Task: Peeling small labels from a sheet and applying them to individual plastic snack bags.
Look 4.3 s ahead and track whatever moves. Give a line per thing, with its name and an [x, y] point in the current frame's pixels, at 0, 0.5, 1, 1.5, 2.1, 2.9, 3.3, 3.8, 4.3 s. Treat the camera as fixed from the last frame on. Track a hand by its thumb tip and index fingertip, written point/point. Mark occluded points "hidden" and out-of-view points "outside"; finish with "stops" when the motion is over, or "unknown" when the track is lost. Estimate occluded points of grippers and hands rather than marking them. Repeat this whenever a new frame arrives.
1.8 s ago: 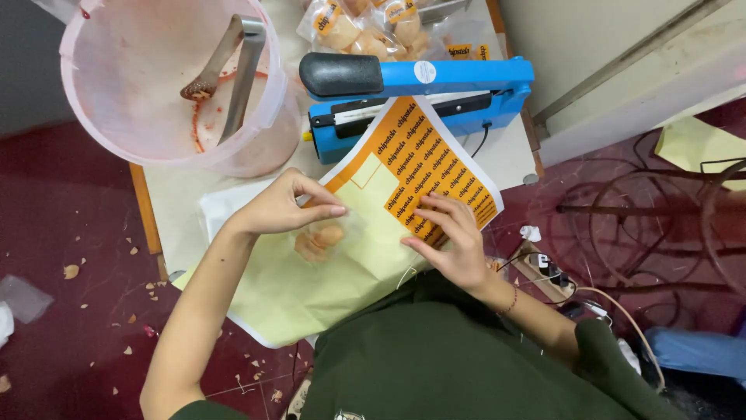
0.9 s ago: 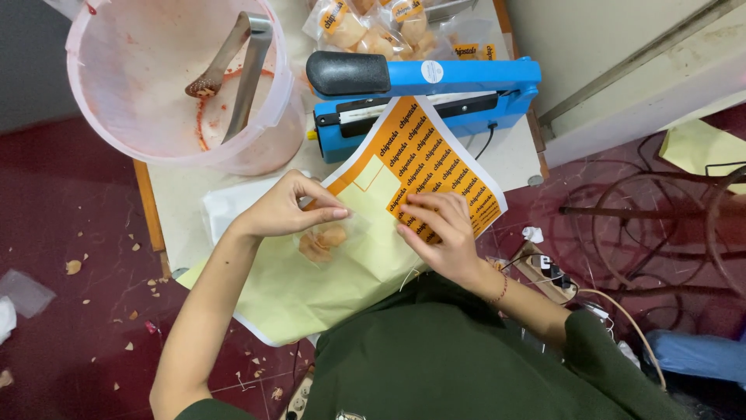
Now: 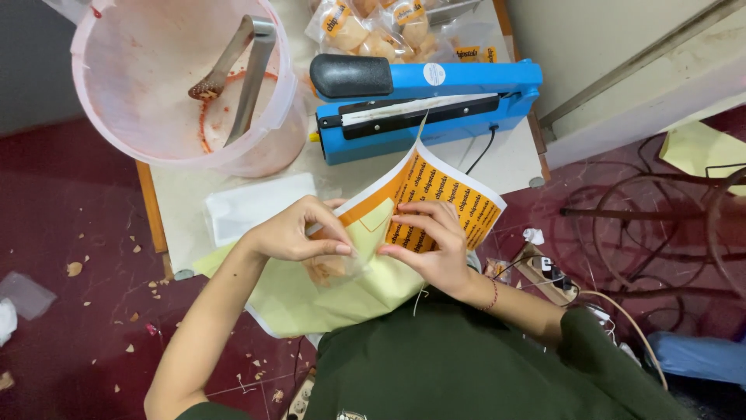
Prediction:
small clear bag of chips: [333, 266] [328, 268] [327, 269] [328, 268] [320, 267] [287, 270] [286, 271] [304, 286] [321, 301]
yellow backing sheet with orange labels: [373, 257] [365, 255] [365, 257] [366, 258] [362, 255] [350, 249] [350, 261] [360, 283] [362, 283]
left hand: [353, 254]/[353, 255] [351, 249]/[355, 250] [351, 250]/[356, 251] [352, 248]/[356, 248] [346, 245]/[353, 246] [318, 230]/[325, 231] [321, 229]/[326, 231] [353, 275]/[353, 275] [345, 284]/[351, 281]
right hand: [380, 246]/[395, 218] [379, 235]/[382, 223] [374, 246]/[379, 233] [378, 238]/[378, 234] [372, 234]/[378, 228] [423, 154]/[383, 63] [462, 220]/[397, 201] [454, 214]/[405, 211] [424, 191]/[397, 166]

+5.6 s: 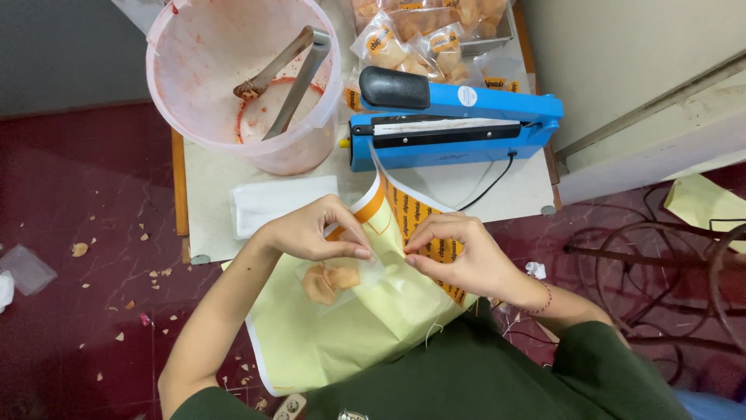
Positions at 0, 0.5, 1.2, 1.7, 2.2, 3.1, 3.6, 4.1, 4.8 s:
small clear bag of chips: [338, 279] [339, 278] [337, 252] [341, 252] [337, 244] [340, 231] [351, 228] [368, 236] [373, 248]
yellow backing sheet with orange labels: [373, 294] [374, 293] [381, 270] [381, 271] [379, 265] [368, 259] [367, 262] [363, 264] [363, 269]
left hand: [373, 256]/[376, 260] [373, 254]/[376, 259] [371, 227]/[375, 230] [377, 224]/[379, 227] [370, 218]/[375, 220] [372, 203]/[374, 204] [374, 198]/[373, 194] [384, 206]/[389, 207] [393, 212]/[397, 214]
right hand: [410, 258]/[405, 253] [410, 262]/[407, 256] [442, 232]/[441, 235] [425, 239]/[432, 247] [430, 233]/[419, 236] [436, 233]/[427, 236] [430, 191]/[421, 191] [425, 178]/[412, 174] [401, 177]/[392, 181]

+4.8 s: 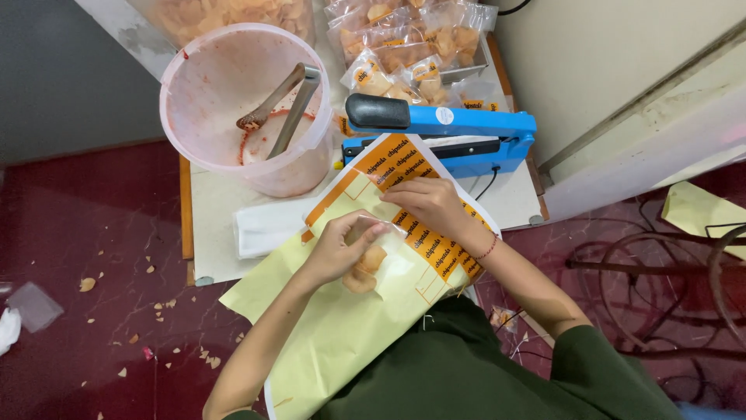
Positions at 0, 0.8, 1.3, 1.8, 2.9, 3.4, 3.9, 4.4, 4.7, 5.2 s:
small clear bag of chips: [367, 260] [373, 257] [373, 250] [376, 248] [368, 255] [376, 251] [394, 242] [398, 253] [351, 257] [353, 245]
small orange chipstela label: hidden [393, 200] [399, 205] [396, 203] [393, 203] [394, 205] [397, 210] [402, 220] [429, 209] [395, 226]
left hand: [385, 225]/[389, 227] [386, 230]/[389, 227] [385, 213]/[389, 214] [386, 214]/[391, 211] [381, 225]/[386, 221] [384, 222]/[391, 217] [376, 229]/[388, 222] [383, 245]/[396, 235] [334, 217]/[315, 181] [400, 230]/[397, 226]
right hand: [392, 194]/[383, 198] [401, 208]/[388, 159] [405, 206]/[392, 163] [402, 211]/[387, 167] [407, 203]/[391, 164] [407, 201]/[396, 161] [420, 216]/[406, 194] [410, 215]/[409, 213] [430, 202]/[427, 202] [407, 228]/[397, 227]

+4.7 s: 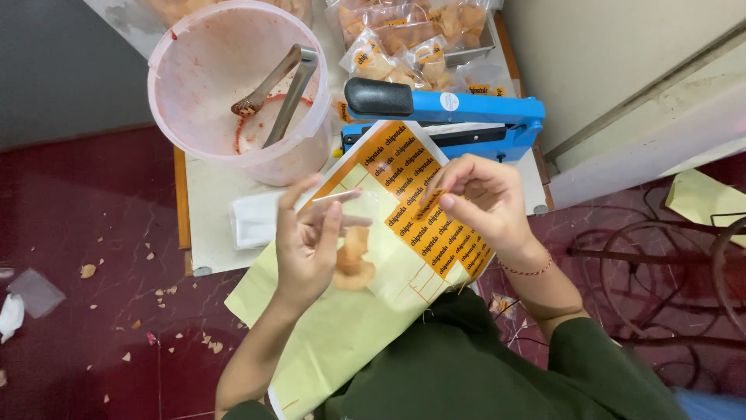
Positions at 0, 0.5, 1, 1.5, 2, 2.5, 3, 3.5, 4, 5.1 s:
small clear bag of chips: [351, 251] [353, 240] [366, 261] [364, 254] [356, 240] [361, 242] [366, 245] [362, 242] [376, 256] [371, 249]
small orange chipstela label: [432, 202] [397, 220] [386, 225] [390, 213] [404, 219] [408, 224] [408, 219] [410, 216] [402, 227] [390, 217]
left hand: [334, 210]/[313, 172] [402, 224]/[399, 219] [387, 214]/[384, 213] [381, 208]/[386, 207] [403, 225]/[403, 216] [406, 227]/[405, 222] [405, 227]/[409, 219] [409, 226]/[409, 218] [398, 221]/[398, 213] [387, 210]/[385, 202]
right hand: [433, 195]/[431, 194] [409, 221]/[399, 221] [400, 235]/[401, 241] [413, 225]/[414, 227] [411, 217]/[412, 222] [412, 218]/[412, 220] [411, 215]/[409, 220] [410, 213]/[409, 219] [414, 216]/[415, 220] [469, 174]/[454, 183]

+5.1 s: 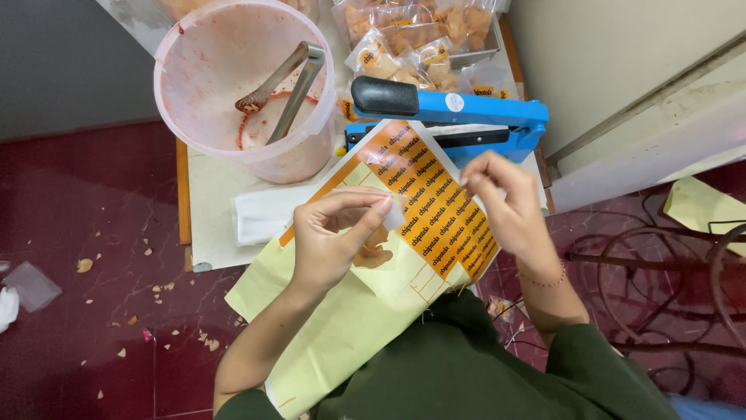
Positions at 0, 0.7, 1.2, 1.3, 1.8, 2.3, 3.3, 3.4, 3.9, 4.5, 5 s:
small clear bag of chips: [374, 246] [364, 230] [388, 241] [390, 242] [389, 241] [390, 246] [395, 233] [392, 230] [395, 224] [373, 219] [386, 209]
small orange chipstela label: [394, 215] [405, 211] [401, 206] [401, 206] [394, 208] [394, 213] [408, 204] [406, 207] [404, 202] [415, 204] [393, 203]
left hand: [392, 208]/[389, 200] [402, 208]/[395, 199] [401, 208]/[394, 198] [401, 207]/[394, 197] [390, 199]/[387, 190] [388, 200]/[390, 192] [402, 198]/[400, 189] [400, 196]/[398, 186] [399, 192]/[398, 184] [415, 208]/[413, 198] [386, 195]/[385, 189]
right hand: [473, 175]/[458, 183] [429, 211]/[418, 208] [409, 209]/[405, 213] [408, 212]/[404, 214] [407, 231]/[399, 214] [411, 241]/[396, 210] [408, 225]/[411, 225] [409, 236]/[411, 234] [485, 152]/[476, 145] [420, 201]/[417, 200] [477, 158]/[484, 147]

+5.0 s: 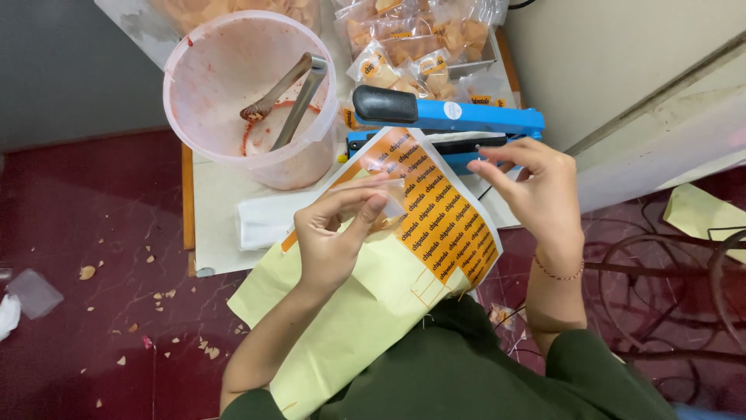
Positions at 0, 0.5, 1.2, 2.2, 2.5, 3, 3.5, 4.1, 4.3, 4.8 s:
small clear bag of chips: [387, 212] [396, 217] [400, 213] [397, 230] [398, 231] [398, 235] [402, 237] [409, 236] [405, 240] [405, 244]
small orange chipstela label: [394, 207] [404, 212] [407, 211] [393, 210] [393, 211] [394, 214] [404, 212] [414, 223] [408, 220] [402, 222]
left hand: [387, 199]/[386, 194] [401, 204]/[398, 197] [415, 210]/[404, 181] [367, 200]/[386, 163] [369, 201]/[387, 165] [370, 203]/[389, 167] [393, 215]/[389, 165] [393, 231]/[362, 186] [395, 226]/[353, 185] [392, 222]/[353, 202]
right hand: [476, 164]/[482, 154] [474, 168]/[467, 152] [419, 216]/[414, 210] [415, 222]/[404, 222] [412, 223]/[403, 223] [414, 225]/[406, 227] [417, 229]/[413, 231] [405, 244]/[415, 203] [397, 226]/[408, 218] [409, 216]/[413, 218]

